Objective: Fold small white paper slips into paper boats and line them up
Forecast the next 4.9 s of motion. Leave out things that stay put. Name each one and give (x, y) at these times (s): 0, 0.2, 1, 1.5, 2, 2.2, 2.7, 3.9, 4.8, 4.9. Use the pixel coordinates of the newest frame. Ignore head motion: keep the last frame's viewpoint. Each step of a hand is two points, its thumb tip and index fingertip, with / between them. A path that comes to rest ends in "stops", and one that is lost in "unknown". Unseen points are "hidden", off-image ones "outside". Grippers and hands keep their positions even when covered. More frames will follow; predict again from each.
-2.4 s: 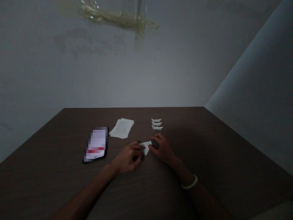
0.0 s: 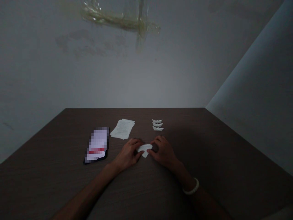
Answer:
left hand: (143, 152)/(146, 146) (143, 152)/(146, 146) (143, 152)/(146, 147) (143, 152)/(147, 146) (143, 152)/(147, 145) (143, 152)/(147, 145) (144, 152)/(148, 146) (142, 153)/(147, 155) stops
right hand: (149, 150)/(151, 144) (149, 150)/(151, 143) (150, 148)/(151, 145) (152, 143)/(152, 145) (152, 145)/(151, 146) (152, 146)/(152, 144) (153, 146)/(151, 143) stops

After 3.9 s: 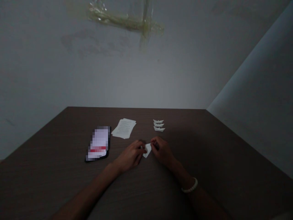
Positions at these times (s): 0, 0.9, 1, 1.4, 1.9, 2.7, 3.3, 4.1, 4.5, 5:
left hand: (143, 153)/(148, 155) (143, 153)/(148, 155) (143, 153)/(148, 155) (145, 154)/(147, 154) (145, 152)/(146, 146) (144, 150)/(145, 149) (143, 151)/(145, 153) (145, 157)/(149, 155) (145, 157)/(148, 156) (145, 157)/(147, 156)
right hand: (152, 145)/(151, 143) (153, 144)/(152, 143) (153, 144)/(153, 144) (155, 145)/(153, 146) (155, 146)/(153, 147) (147, 149)/(146, 150) (149, 151)/(148, 154) (150, 148)/(150, 150) (149, 148)/(150, 149) (152, 147)/(153, 148)

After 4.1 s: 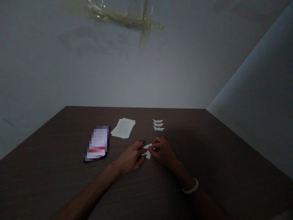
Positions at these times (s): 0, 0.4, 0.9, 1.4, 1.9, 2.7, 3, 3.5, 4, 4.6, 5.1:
left hand: (145, 156)/(148, 154) (145, 156)/(147, 155) (145, 156)/(146, 155) (145, 156)/(147, 154) (145, 156)/(147, 155) (144, 156)/(148, 154) (144, 157)/(147, 154) (143, 158)/(146, 156) (145, 158)/(150, 152) (143, 157)/(142, 160) (143, 156)/(142, 158)
right hand: (149, 148)/(149, 150) (149, 148)/(150, 148) (152, 146)/(152, 147) (154, 145)/(155, 147) (150, 147)/(151, 144) (151, 146)/(150, 146) (151, 146)/(150, 147) (151, 146)/(151, 146) stops

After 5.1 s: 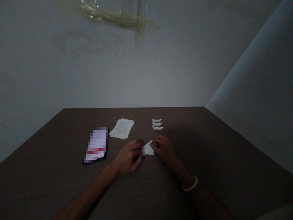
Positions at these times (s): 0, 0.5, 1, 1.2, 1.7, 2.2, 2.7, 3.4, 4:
left hand: (142, 156)/(142, 158) (144, 159)/(151, 150) (143, 158)/(145, 160) (143, 158)/(145, 159) (144, 158)/(146, 159) (143, 158)/(145, 160) (144, 153)/(144, 150) (140, 150)/(144, 149) (140, 150)/(143, 150)
right hand: (151, 144)/(151, 145) (151, 144)/(151, 145) (153, 142)/(154, 142) (154, 141)/(155, 142) (152, 144)/(152, 143) (156, 140)/(156, 141) (157, 144)/(152, 143) (155, 144)/(153, 144) (156, 144)/(154, 145)

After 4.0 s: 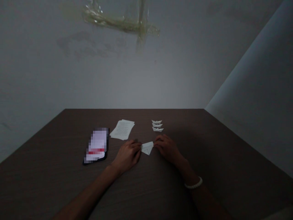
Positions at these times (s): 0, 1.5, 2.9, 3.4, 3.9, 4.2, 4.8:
left hand: (140, 151)/(143, 151) (141, 153)/(144, 151) (140, 151)/(141, 150) (142, 152)/(141, 150) (139, 148)/(142, 148) (139, 148)/(142, 146) (141, 148)/(143, 144)
right hand: (156, 145)/(154, 146) (156, 147)/(152, 146) (151, 151)/(153, 147) (152, 152)/(153, 147) (153, 143)/(153, 141) (151, 147)/(151, 140) (151, 146)/(149, 147)

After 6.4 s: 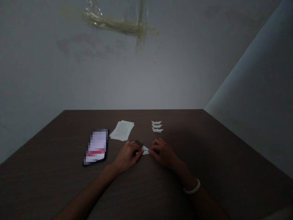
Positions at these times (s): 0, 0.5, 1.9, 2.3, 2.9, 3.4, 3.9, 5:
left hand: (142, 151)/(141, 154) (143, 152)/(141, 154) (143, 151)/(141, 153) (141, 150)/(139, 152) (139, 152)/(141, 153) (142, 155)/(146, 156) (141, 158)/(147, 157) (141, 158)/(147, 156)
right hand: (150, 151)/(150, 152) (149, 150)/(149, 150) (148, 150)/(150, 151) (148, 150)/(150, 151) (149, 150)/(149, 151) (150, 147)/(151, 149) (151, 146)/(151, 146) (153, 146)/(153, 148)

